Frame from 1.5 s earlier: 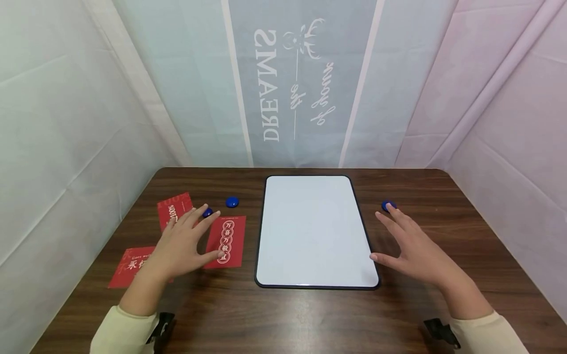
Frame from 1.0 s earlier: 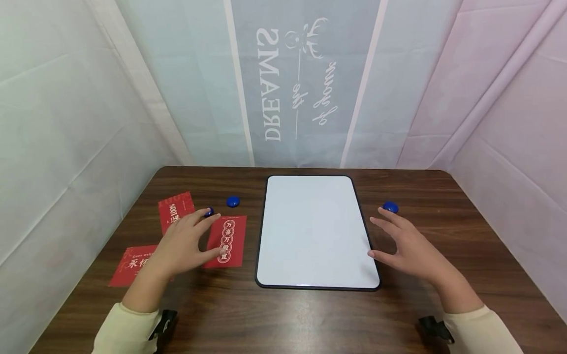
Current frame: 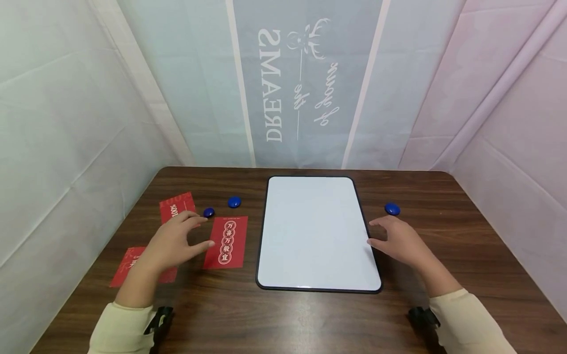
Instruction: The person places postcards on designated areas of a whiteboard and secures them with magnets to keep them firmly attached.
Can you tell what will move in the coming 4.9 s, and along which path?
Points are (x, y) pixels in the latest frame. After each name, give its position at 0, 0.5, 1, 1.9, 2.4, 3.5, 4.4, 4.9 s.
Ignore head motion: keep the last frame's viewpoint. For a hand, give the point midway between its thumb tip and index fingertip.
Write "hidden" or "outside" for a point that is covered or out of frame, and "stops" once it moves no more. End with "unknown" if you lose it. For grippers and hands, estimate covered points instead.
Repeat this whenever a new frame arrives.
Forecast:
red postcard with 永怀善意 lettering: (131, 264) (131, 264) (131, 264) (131, 264) (131, 264) (131, 264) (150, 268) (155, 264)
left hand: (210, 235) (204, 237) (194, 240) (181, 246) (173, 255) (160, 267) (164, 264) (167, 258)

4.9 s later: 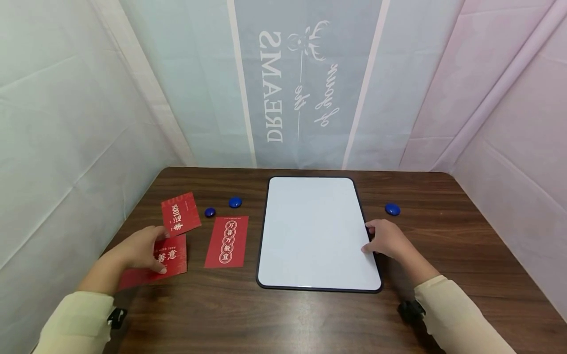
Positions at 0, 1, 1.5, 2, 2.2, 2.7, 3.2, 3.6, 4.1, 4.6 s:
red postcard with 永怀善意 lettering: (157, 261) (163, 253) (173, 247) (184, 236) (189, 231) (199, 223) (209, 218) (220, 215) (236, 210) (248, 206)
left hand: (168, 257) (164, 237) (169, 233) (174, 227) (176, 223) (185, 219) (195, 215) (208, 212) (226, 208) (236, 205)

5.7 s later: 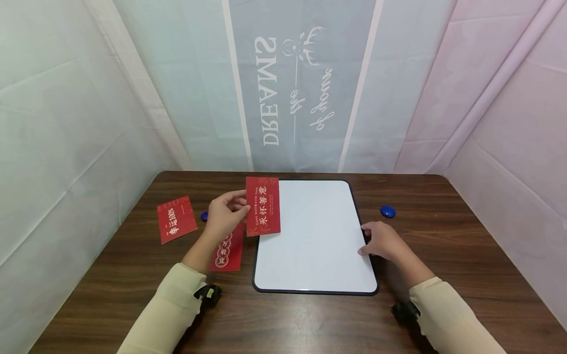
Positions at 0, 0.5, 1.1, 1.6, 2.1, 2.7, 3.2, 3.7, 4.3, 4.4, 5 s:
red postcard with 永怀善意 lettering: (263, 206) (270, 203) (276, 202) (280, 205) stops
left hand: (251, 200) (259, 196) (266, 194) (270, 196) (273, 199) (279, 208) (282, 210) (281, 208) (269, 202) (265, 202) (243, 202)

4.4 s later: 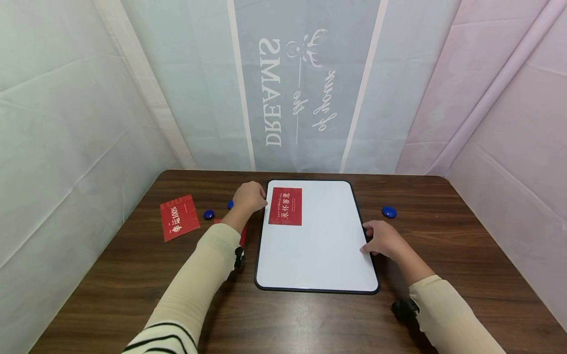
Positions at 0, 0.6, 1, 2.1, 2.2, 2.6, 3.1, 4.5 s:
round blue magnet: (231, 205) hidden hidden hidden hidden (266, 192) (277, 188) (284, 188)
left hand: (268, 202) (246, 202) (242, 207) (249, 201) (253, 201) (272, 195) (285, 192) (289, 193)

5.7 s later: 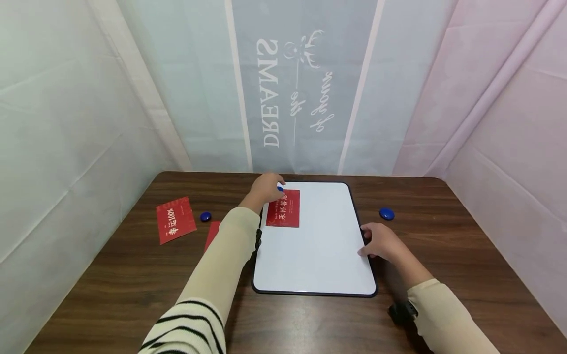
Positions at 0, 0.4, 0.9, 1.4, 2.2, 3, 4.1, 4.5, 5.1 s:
red postcard with circled characters: (213, 235) (213, 235) (213, 235) (213, 235) (213, 235) (213, 235) (225, 247) (226, 249) (224, 239)
left hand: (288, 191) (289, 192) (288, 197) (281, 204) (254, 221) (230, 239) (231, 235) (232, 236) (231, 224)

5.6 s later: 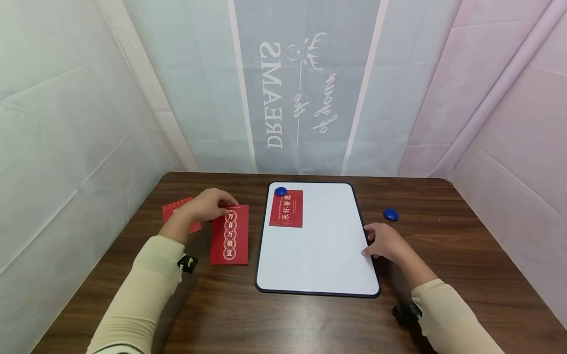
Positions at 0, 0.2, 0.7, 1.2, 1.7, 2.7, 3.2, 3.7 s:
red postcard with circled characters: (230, 235) (231, 231) (236, 227) (246, 223) (258, 217) (285, 216) (304, 219) (315, 222)
left hand: (235, 211) (235, 207) (237, 204) (241, 201) (249, 198) (279, 195) (301, 196) (315, 198)

